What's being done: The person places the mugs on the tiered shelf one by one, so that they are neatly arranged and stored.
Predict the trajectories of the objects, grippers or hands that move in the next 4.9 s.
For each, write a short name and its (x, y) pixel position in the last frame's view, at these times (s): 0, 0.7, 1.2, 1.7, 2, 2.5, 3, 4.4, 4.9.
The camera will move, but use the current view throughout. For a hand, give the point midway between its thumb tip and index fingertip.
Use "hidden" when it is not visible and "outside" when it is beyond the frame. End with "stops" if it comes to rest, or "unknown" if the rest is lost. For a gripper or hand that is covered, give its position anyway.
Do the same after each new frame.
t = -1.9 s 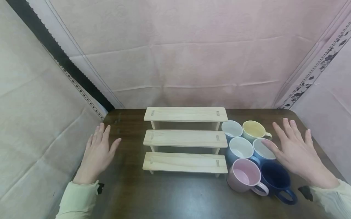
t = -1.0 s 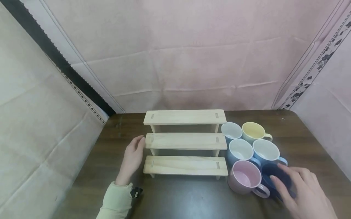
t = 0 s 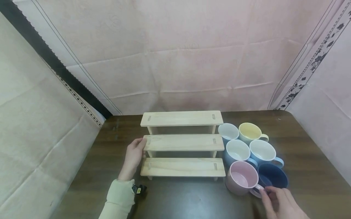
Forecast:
right hand: (262, 190) (259, 193) (256, 195) (253, 195) (253, 196) (253, 197) (252, 195) (260, 191) (259, 188)

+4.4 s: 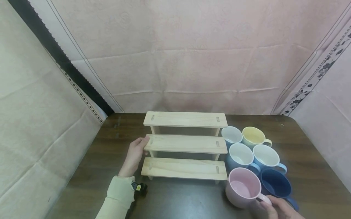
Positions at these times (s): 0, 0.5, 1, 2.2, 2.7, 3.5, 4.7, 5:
pink mug: (243, 187) (242, 185) (245, 181) (224, 171) (212, 157) (199, 130) (183, 109) (180, 106)
right hand: (262, 197) (262, 194) (267, 191) (244, 177) (232, 164) (217, 135) (198, 111) (194, 108)

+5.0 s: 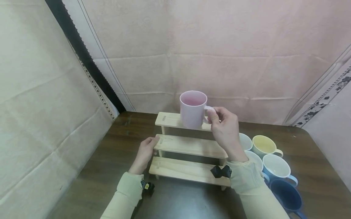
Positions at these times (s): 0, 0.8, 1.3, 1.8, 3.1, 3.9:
pink mug: (193, 109) (187, 106) (185, 104) (182, 105) (180, 109) (180, 110)
right hand: (207, 111) (198, 107) (196, 105) (193, 106) (190, 113) (199, 124)

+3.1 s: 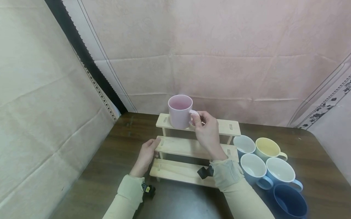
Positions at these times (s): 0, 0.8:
right hand: (191, 115) (200, 127)

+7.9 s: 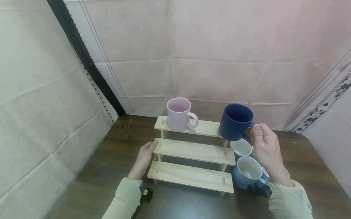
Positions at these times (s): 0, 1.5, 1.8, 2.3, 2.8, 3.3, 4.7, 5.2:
dark blue mug: (236, 122) (221, 117) (218, 116) (215, 117) stops
right hand: (252, 130) (235, 122) (232, 121) (229, 121) (227, 121) (237, 126) (275, 175) (268, 178)

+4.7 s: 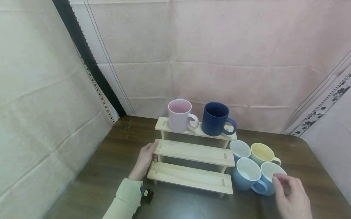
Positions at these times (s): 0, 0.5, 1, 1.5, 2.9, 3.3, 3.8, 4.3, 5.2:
right hand: (273, 177) (267, 180) (261, 183) (258, 185) (247, 188) (248, 186) (255, 182) (259, 184) (261, 187)

